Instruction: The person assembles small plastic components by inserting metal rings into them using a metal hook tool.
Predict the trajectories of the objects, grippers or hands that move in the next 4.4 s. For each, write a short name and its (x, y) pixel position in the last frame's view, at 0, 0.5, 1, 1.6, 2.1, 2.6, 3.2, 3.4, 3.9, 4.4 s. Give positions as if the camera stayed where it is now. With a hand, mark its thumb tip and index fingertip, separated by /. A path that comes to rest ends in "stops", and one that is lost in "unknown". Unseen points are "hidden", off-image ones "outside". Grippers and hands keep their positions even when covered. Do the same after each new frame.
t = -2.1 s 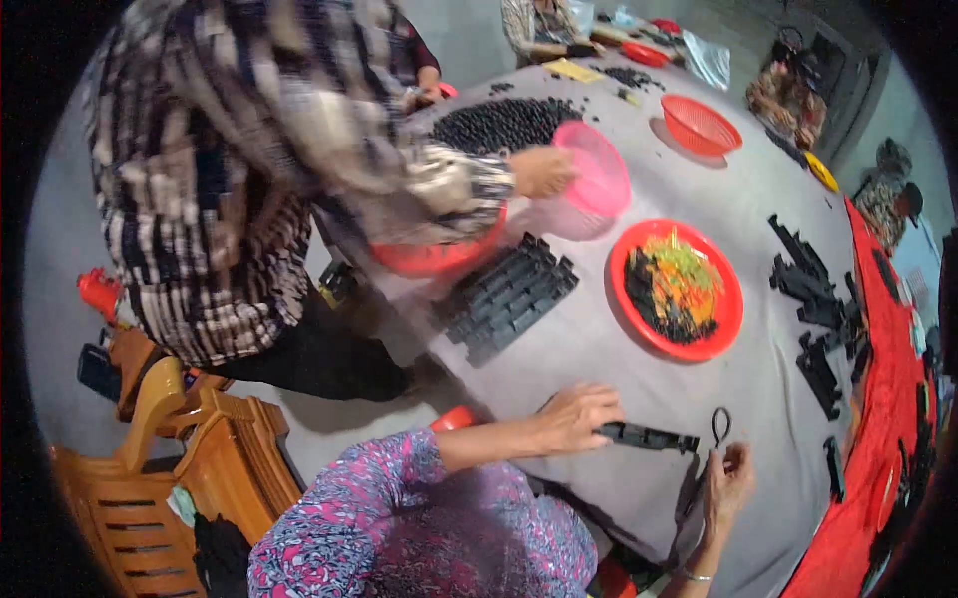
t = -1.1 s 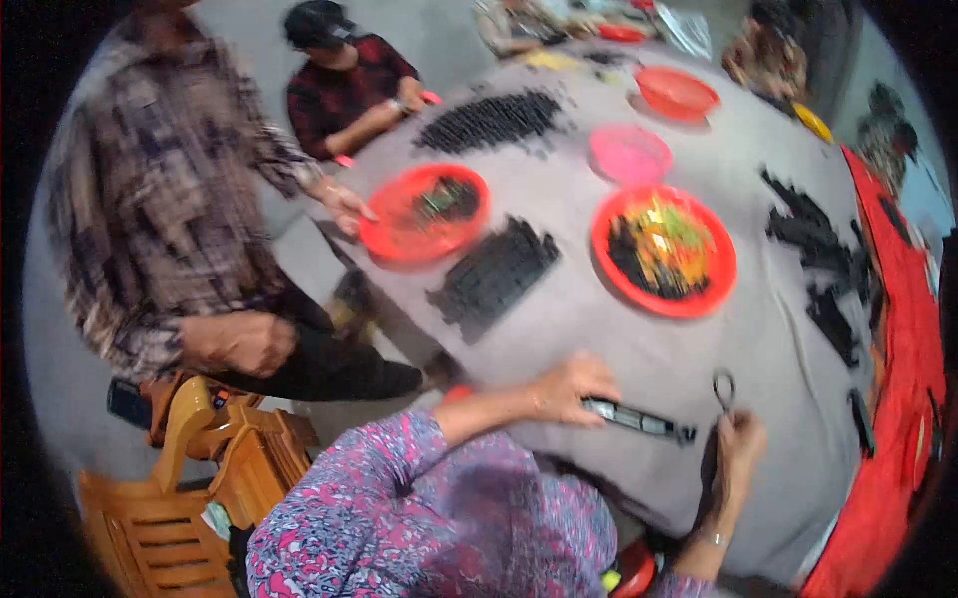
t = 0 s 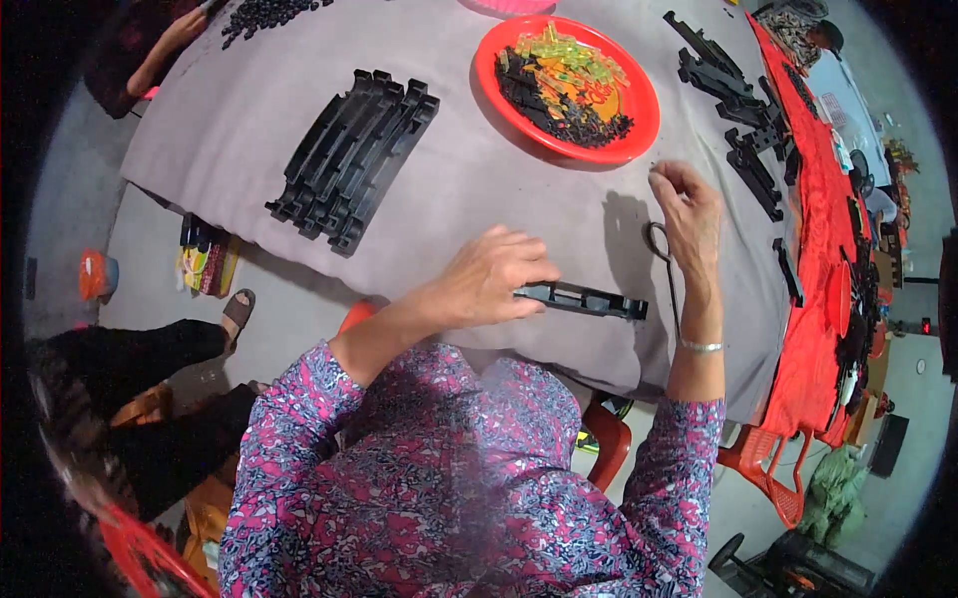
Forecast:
black plastic level housing: (554, 296) (561, 291) (550, 267) (555, 270) (555, 273) (546, 279) (542, 287) (547, 287) stops
small green level vial: hidden hidden hidden hidden hidden (592, 282) (559, 287) (567, 286) (562, 285) (557, 287)
left hand: (533, 303)/(547, 277) (528, 301)/(543, 272) (522, 274)/(538, 246) (528, 280)/(550, 252) (532, 284)/(553, 255) (533, 290)/(548, 258) (537, 302)/(550, 269) (553, 289)/(558, 269) (548, 284)/(553, 270) (546, 283)/(548, 269)
right hand: (654, 177)/(656, 177) (622, 318)/(628, 283) (608, 301)/(610, 273) (619, 96)/(619, 90) (585, 79)/(589, 73) (612, 288)/(610, 274) (578, 296)/(585, 289) (576, 294)/(581, 290) (578, 293)/(586, 287) (570, 318)/(577, 297)

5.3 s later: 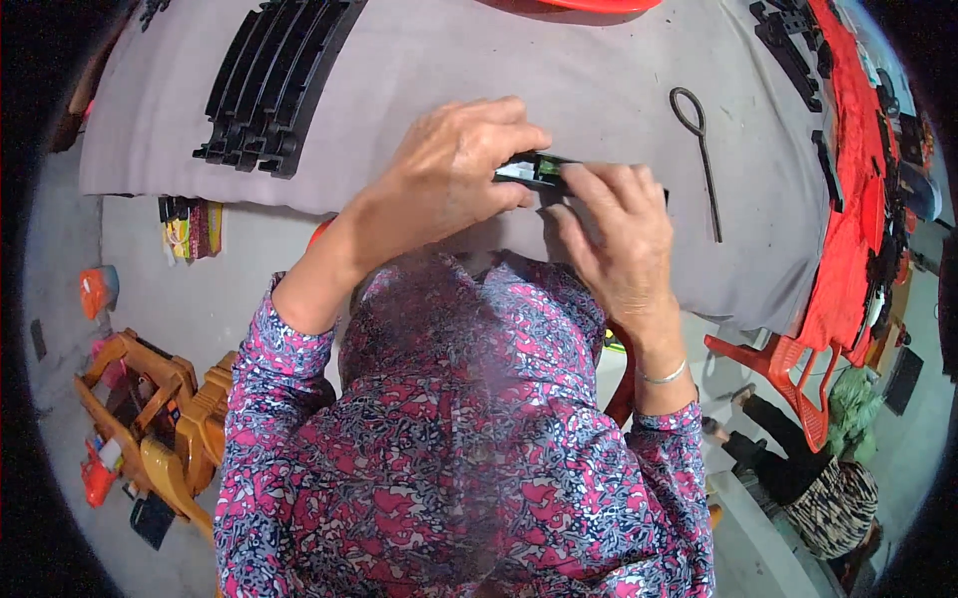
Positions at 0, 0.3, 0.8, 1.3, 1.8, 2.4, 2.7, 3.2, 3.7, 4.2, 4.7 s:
black plastic level housing: (554, 173) (558, 174) (560, 185) (572, 186) (571, 188) (548, 172) (562, 180) (561, 178) (542, 174) (548, 174) (562, 177)
small green level vial: (549, 169) (555, 174) (563, 182) (571, 180) (572, 182) (566, 177) (562, 173) (560, 167) hidden hidden hidden
small black plastic cover clip: hidden hidden hidden hidden outside (577, 151) (602, 165) (579, 177) (565, 174) (578, 174) (573, 178)
left hand: (515, 184)/(535, 139) (520, 184)/(536, 147) (528, 196)/(539, 166) (530, 201)/(548, 168) (531, 206)/(550, 168) (558, 161)/(562, 145) (555, 178)/(568, 133) (532, 191)/(546, 147) (528, 188)/(545, 133) (528, 193)/(559, 163) (523, 195)/(548, 180)
right hand: (567, 213)/(570, 177) (551, 207)/(554, 174) (614, 107)/(617, 86) outside outside (596, 156)/(594, 153) (635, 165)/(634, 160) (603, 177)/(607, 175) (597, 173)/(605, 175) (603, 172)/(615, 165) (604, 179)/(612, 170)

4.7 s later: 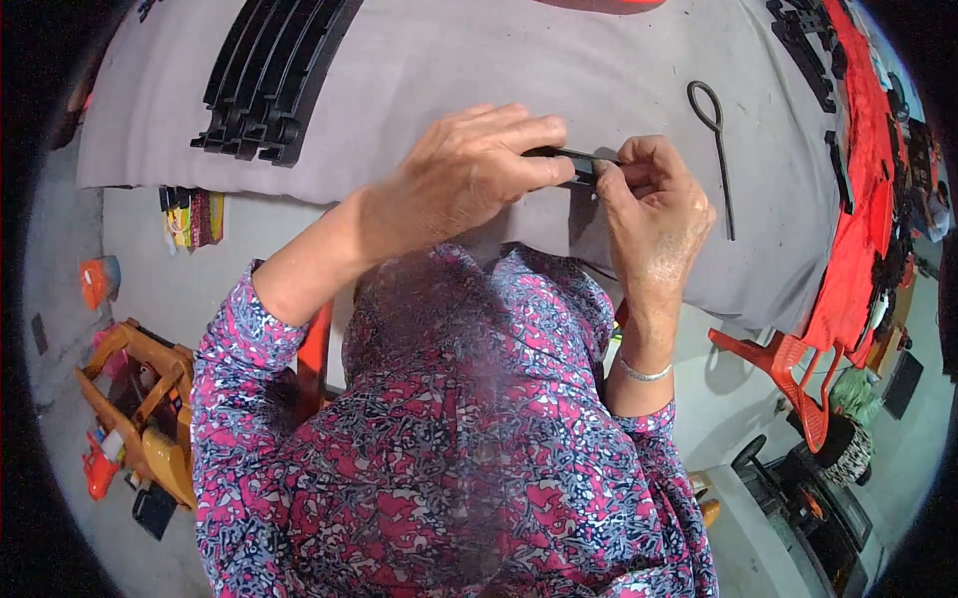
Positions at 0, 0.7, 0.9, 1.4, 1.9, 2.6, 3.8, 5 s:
metal rod tool with loop handle: (720, 149) (720, 149) (720, 149) (720, 149) (720, 149) (722, 144) (713, 176) (681, 191)
left hand: (532, 184)/(558, 169) (519, 179)/(547, 167) (525, 181)/(549, 169) (524, 188)/(547, 169) (530, 185)/(545, 167) (568, 200)/(592, 188) (558, 215)/(605, 194) (565, 216)/(606, 195)
right hand: (615, 169)/(624, 160) (615, 165)/(622, 160) (612, 167)/(620, 161) (577, 191)/(577, 176) (578, 194)/(573, 182) (715, 142)/(724, 127) (785, 170)/(730, 184) (664, 194)/(658, 191)

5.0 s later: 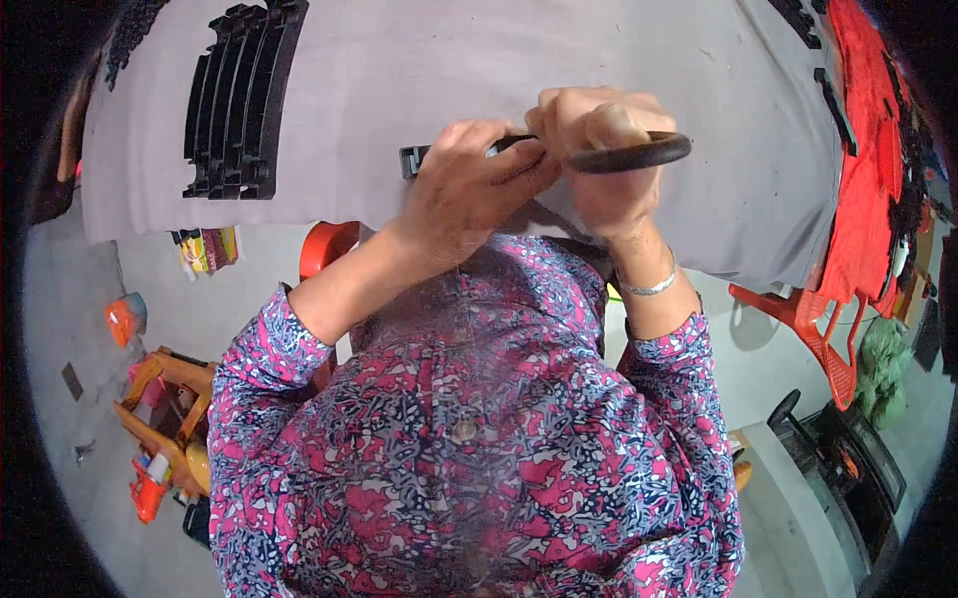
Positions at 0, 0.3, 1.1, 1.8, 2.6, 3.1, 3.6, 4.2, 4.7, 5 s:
metal rod tool with loop handle: (599, 147) (615, 129) (636, 129) (656, 126) (648, 122) (708, 96) (582, 216) (684, 86) (606, 58) (603, 60)
left hand: (524, 191)/(560, 163) (524, 182)/(551, 159) (513, 181)/(558, 159) (511, 178)/(548, 159) (514, 175)/(540, 161) (503, 158)/(529, 134) (485, 101)/(542, 76) (519, 230)/(534, 172) (523, 236)/(547, 173) (517, 234)/(547, 179)
right hand: (575, 153)/(590, 151) (665, 116)/(608, 144) (721, 108)/(658, 131) (740, 101)/(674, 138) (725, 90)/(663, 128) (718, 32)/(698, 94) (560, 210)/(546, 204) (769, 38)/(711, 88) outside/(622, 42) outside/(635, 48)

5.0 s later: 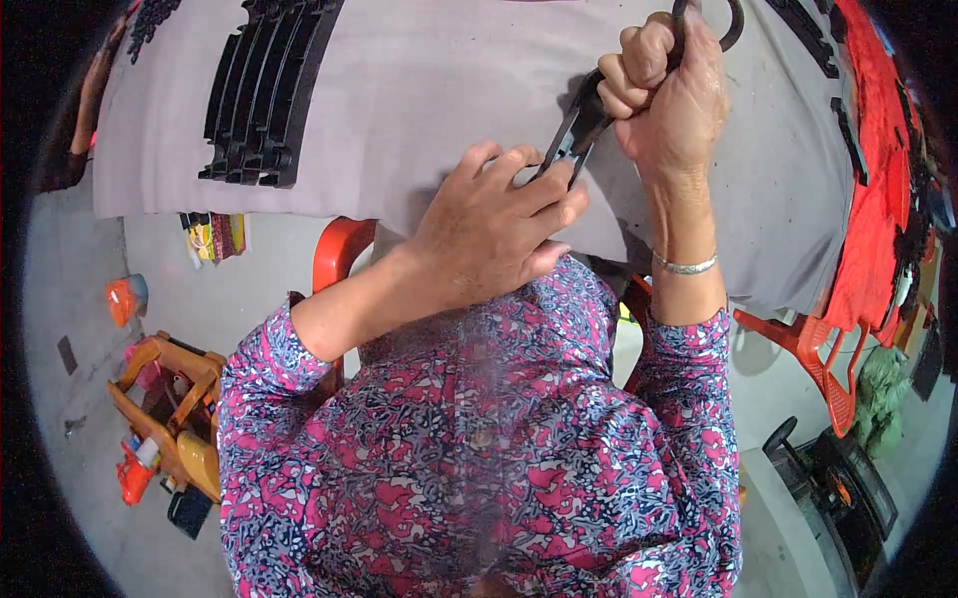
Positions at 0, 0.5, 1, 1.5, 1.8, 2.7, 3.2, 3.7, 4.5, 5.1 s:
black plastic level housing: (554, 163) (557, 166) (554, 162) (557, 159) (557, 161) (553, 164) (550, 162) (547, 154) (368, 78) (341, 55)
metal rod tool with loop handle: (647, 81) (638, 73) (645, 72) (641, 73) (638, 71) (692, 106) (683, 108) stops
left hand: (544, 248)/(579, 195) (545, 234)/(589, 196) (543, 229)/(588, 196) (539, 228)/(577, 198) (540, 230)/(571, 207) (541, 269)/(540, 158) (537, 232)/(527, 144) (539, 219)/(531, 136) (377, 132)/(347, 90) (297, 122)/(243, 106)
right hand: (713, 24)/(679, 72) (676, 6)/(649, 56) (708, 16)/(676, 70) (684, 15)/(657, 71) (683, 14)/(655, 61) (727, 67)/(714, 81) (566, 157)/(580, 110) (540, 148)/(559, 101) (374, 66)/(372, 32) (369, 69)/(385, 33)

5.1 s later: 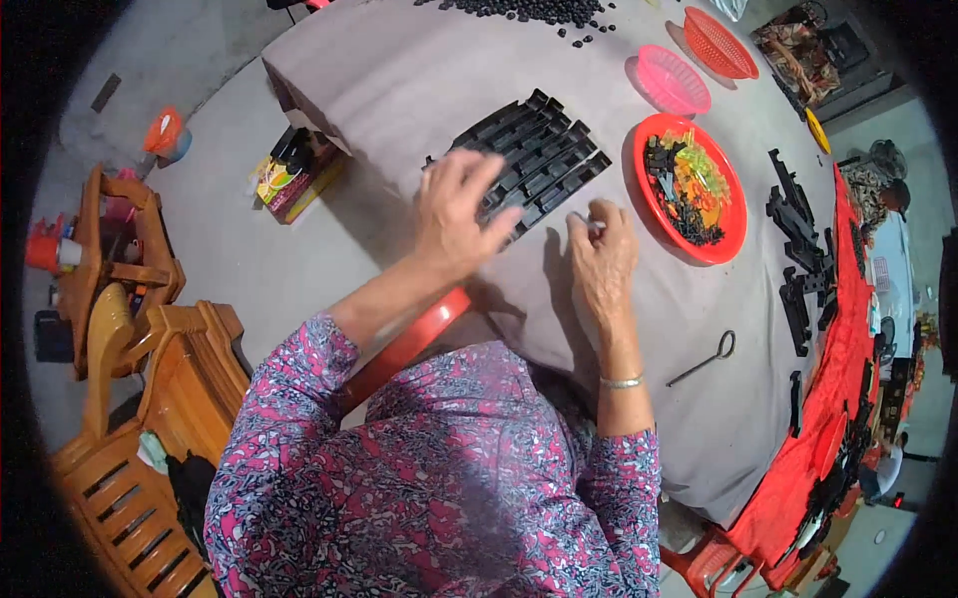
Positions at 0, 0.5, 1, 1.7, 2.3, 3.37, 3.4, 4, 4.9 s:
black plastic level housing: (557, 196) (549, 204) (519, 167) (498, 138) stops
row of black plastic housings: (516, 157) (515, 166) (501, 136) (471, 111) stops
black plastic level housing: (793, 314) (793, 314) (793, 314) (793, 314) (793, 314) (614, 291) (613, 289) (594, 305) (617, 344)
left hand: (510, 211)/(497, 161) (514, 125)/(498, 93) (501, 129)/(486, 84) (505, 129)/(504, 86) (538, 222)/(550, 187) (582, 264)/(596, 208) (589, 276)/(606, 221) (577, 317)/(592, 286) (588, 347)/(611, 326)
right hand: (568, 223)/(589, 208) (485, 266)/(551, 203) (456, 211)/(534, 161) (635, 166)/(638, 159) (774, 269)/(780, 264) (607, 306)/(615, 285) (602, 304)/(609, 282) (677, 182)/(683, 181) (644, 369)/(649, 357)

